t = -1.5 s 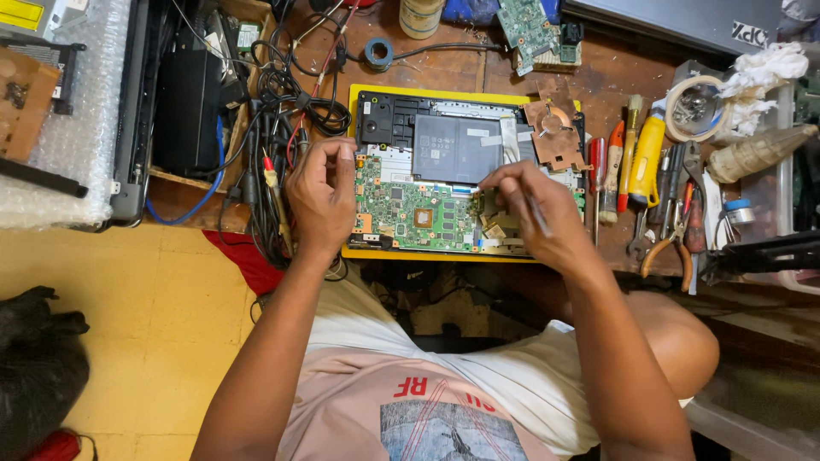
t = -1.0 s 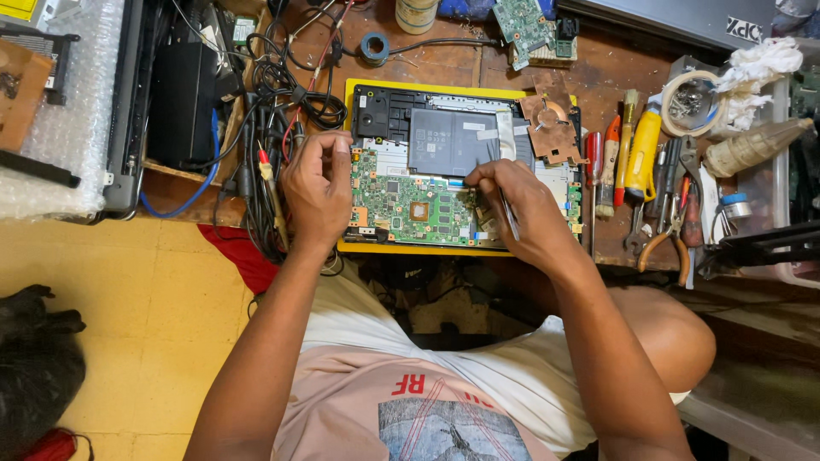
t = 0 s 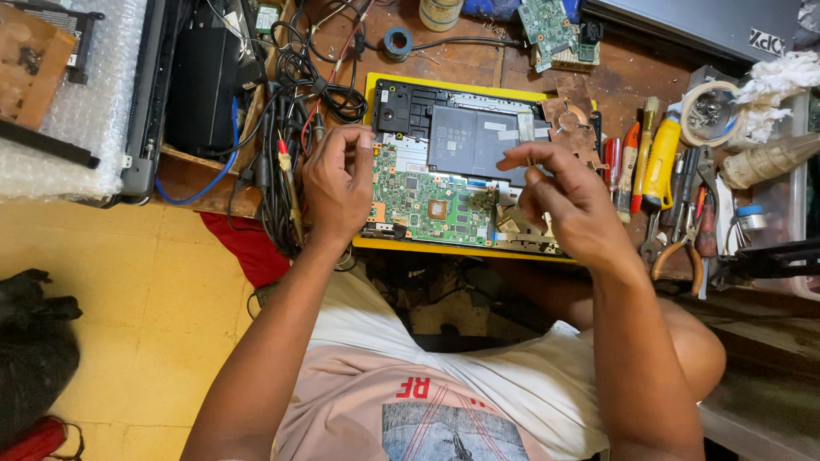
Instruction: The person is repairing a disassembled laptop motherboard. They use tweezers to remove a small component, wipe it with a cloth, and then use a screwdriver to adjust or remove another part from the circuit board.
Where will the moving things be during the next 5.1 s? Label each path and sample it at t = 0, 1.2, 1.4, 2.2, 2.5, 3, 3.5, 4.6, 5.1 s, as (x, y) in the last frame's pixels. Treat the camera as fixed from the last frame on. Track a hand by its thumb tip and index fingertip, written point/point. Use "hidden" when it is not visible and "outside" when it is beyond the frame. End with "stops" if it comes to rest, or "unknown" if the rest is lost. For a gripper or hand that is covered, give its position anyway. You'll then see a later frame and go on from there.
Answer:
metal tweezers: (543, 192) (477, 160) (482, 152) (482, 178) (481, 178) stops
left hand: (360, 137)/(372, 141) (354, 136)/(369, 134) (398, 178)/(411, 158) (463, 228)/(451, 193) (462, 228)/(451, 192) (462, 228)/(451, 192) (462, 228)/(451, 192) (432, 196)/(454, 172) (424, 190)/(451, 185)
right hand: (535, 174)/(510, 151) (460, 180)/(477, 169) (467, 170)/(481, 164) (480, 180)/(474, 172) stops

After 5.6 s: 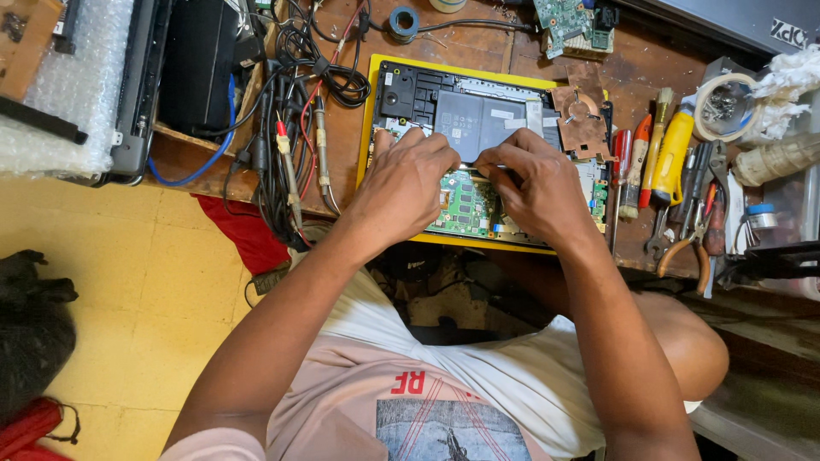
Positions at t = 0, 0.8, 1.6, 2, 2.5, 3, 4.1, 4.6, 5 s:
metal tweezers: (477, 166) (470, 195) (503, 181) (561, 164) (548, 193) (538, 208) (559, 219) (539, 224) (532, 232)
left hand: (425, 166)/(454, 167) (421, 165)/(458, 162) (423, 166)/(453, 160) (423, 142)/(441, 124) (433, 155)/(447, 137) (465, 207)/(487, 193) (508, 227)/(538, 202) (484, 222)/(505, 213) (478, 224)/(504, 213)
right hand: (491, 166)/(481, 165) (475, 191)/(463, 181) (511, 177)/(495, 165) (551, 165)/(550, 155) (551, 191)/(543, 187) (520, 222)/(522, 219) (535, 236)/(539, 223) (518, 233)/(522, 209) (516, 232)/(518, 215)

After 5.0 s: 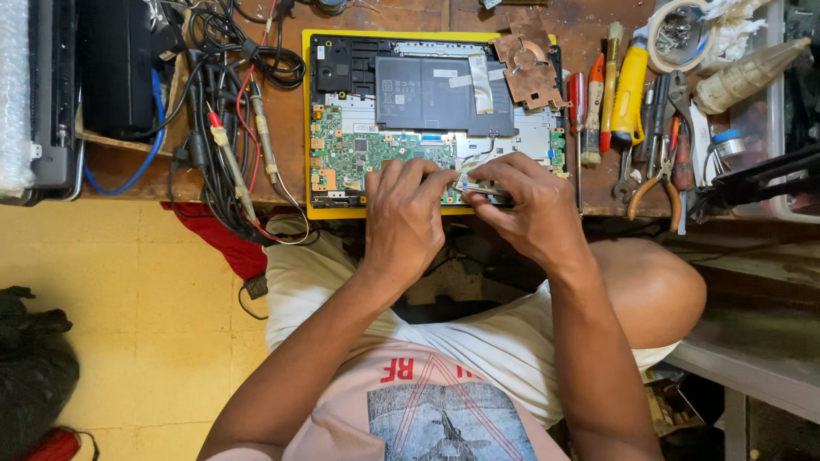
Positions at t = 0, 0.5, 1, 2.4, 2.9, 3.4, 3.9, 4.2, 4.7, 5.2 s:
metal tweezers: (487, 191) (488, 188) (484, 186) (478, 188) (512, 171) (509, 175) (665, 110) hidden hidden hidden
left hand: (431, 190)/(456, 176) (422, 194)/(448, 177) (404, 194)/(435, 165) (413, 192)/(437, 166) (453, 214)/(469, 194) (460, 221)/(472, 194) (485, 204)/(497, 184) (473, 154)/(482, 148) (266, 74)/(295, 76) (289, 86)/(301, 79)
right hand: (472, 194)/(471, 176) (474, 195)/(469, 178) (475, 194)/(469, 176) (469, 195)/(460, 182) (497, 180)/(496, 171) (485, 190)/(492, 176) (644, 128)/(659, 105) (624, 113)/(628, 95) (598, 102)/(593, 92) (644, 116)/(640, 108)

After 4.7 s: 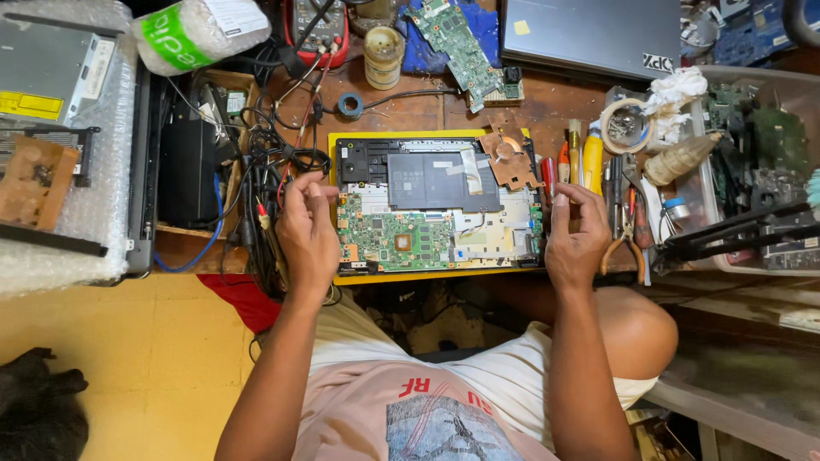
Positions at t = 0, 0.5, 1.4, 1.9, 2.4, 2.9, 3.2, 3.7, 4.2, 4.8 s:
red-handled screwdriver: (548, 188) (548, 188) (655, 188) (583, 215) (573, 214) (579, 218) (580, 220) (578, 219) (568, 216) (558, 218)
left hand: (311, 188)/(330, 184) (324, 190)/(332, 183) (381, 201)/(390, 187) (470, 247)/(468, 215) (465, 246)/(460, 220) (461, 244)/(460, 221) (466, 245)/(463, 224) (449, 239)/(459, 223) (452, 237)/(454, 236) (433, 231)/(445, 236)
right hand: (563, 195)/(558, 187) (601, 200)/(598, 193) (610, 218)/(605, 208) (540, 226)/(543, 218) (534, 226)/(535, 218) (531, 228)/(534, 218) (533, 230)/(538, 219) (531, 228)/(536, 224) (519, 228)/(524, 227) (512, 230)/(518, 227)

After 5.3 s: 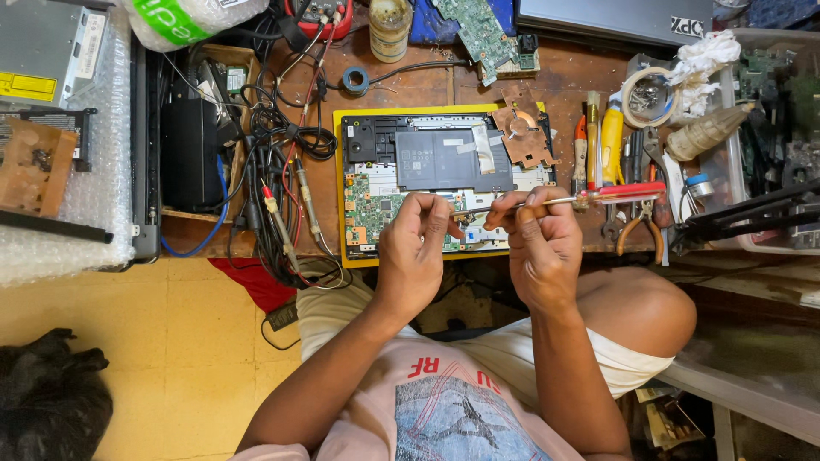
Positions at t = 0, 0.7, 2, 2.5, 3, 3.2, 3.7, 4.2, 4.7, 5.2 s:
red-handled screwdriver: (573, 199) (576, 201) (567, 236) (584, 227) (573, 239) (568, 238) (557, 253) (556, 248) (594, 242) (600, 244)
left hand: (436, 207)/(448, 213) (448, 211)/(456, 207) (461, 213)/(466, 211) (456, 213)/(467, 198) (466, 209)/(467, 208) (465, 210)/(464, 211) (466, 210)/(463, 213) (453, 207)/(454, 213) (443, 191)/(456, 196) (444, 196)/(453, 201)
right hand: (527, 209)/(533, 206) (527, 210)/(534, 207) (513, 220)/(513, 230) (528, 215)/(527, 221) (520, 220)/(518, 226) (515, 222)/(513, 228) (509, 229)/(509, 234) (509, 226)/(506, 232) (544, 227)/(550, 229) (546, 229)/(552, 229)

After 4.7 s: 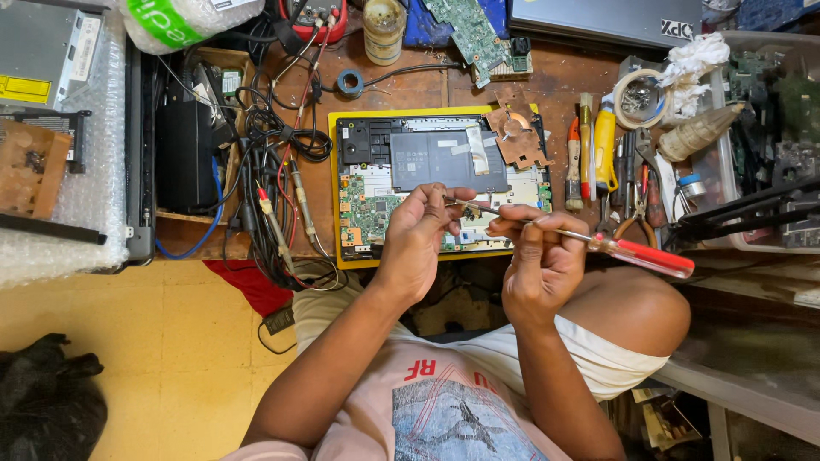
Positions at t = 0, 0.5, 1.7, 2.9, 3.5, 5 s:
red-handled screwdriver: (587, 239) (593, 241) (550, 236) (524, 215) stops
left hand: (438, 191)/(451, 196) (439, 195)/(448, 201) (466, 228)/(487, 215) (461, 242)/(491, 216) (450, 244)/(488, 219) (443, 241)/(487, 219)
right hand: (538, 225)/(543, 227) (540, 227)/(545, 227) (511, 233)/(512, 245) (499, 222)/(515, 217) (556, 204)/(579, 174) (534, 224)/(567, 205)

